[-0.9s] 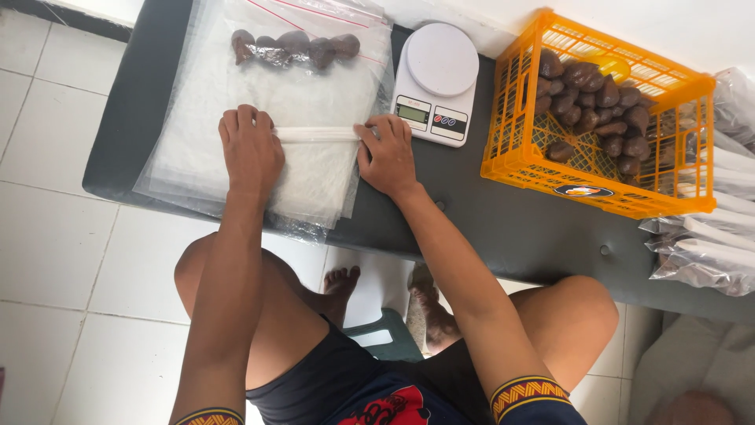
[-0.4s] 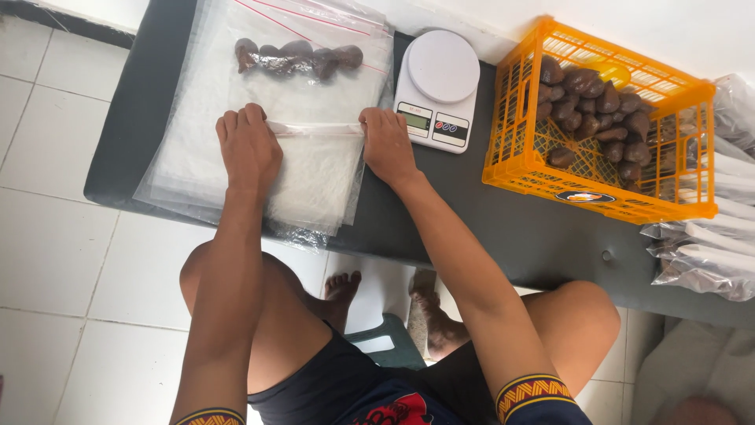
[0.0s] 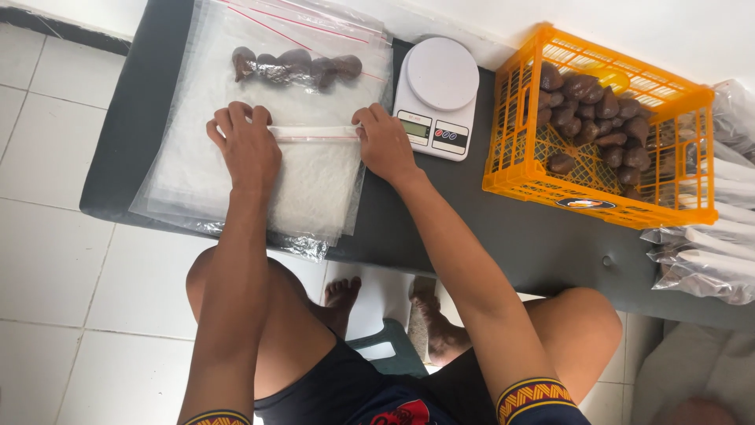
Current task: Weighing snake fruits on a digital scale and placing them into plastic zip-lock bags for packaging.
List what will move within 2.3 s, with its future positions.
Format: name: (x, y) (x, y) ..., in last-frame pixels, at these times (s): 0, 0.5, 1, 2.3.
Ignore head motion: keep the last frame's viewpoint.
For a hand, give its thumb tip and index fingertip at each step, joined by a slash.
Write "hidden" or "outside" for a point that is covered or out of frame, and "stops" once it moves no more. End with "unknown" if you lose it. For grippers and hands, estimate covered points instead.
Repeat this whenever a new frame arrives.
clear zip-lock bag of snake fruits: (306, 100) (304, 97) (300, 94) (297, 84)
left hand: (261, 130)/(264, 129) (267, 127)/(273, 122) (247, 123)/(253, 111) (266, 118)/(275, 94)
right hand: (358, 128)/(356, 123) (367, 136)/(357, 130) (365, 129)/(354, 121) (364, 101)/(355, 101)

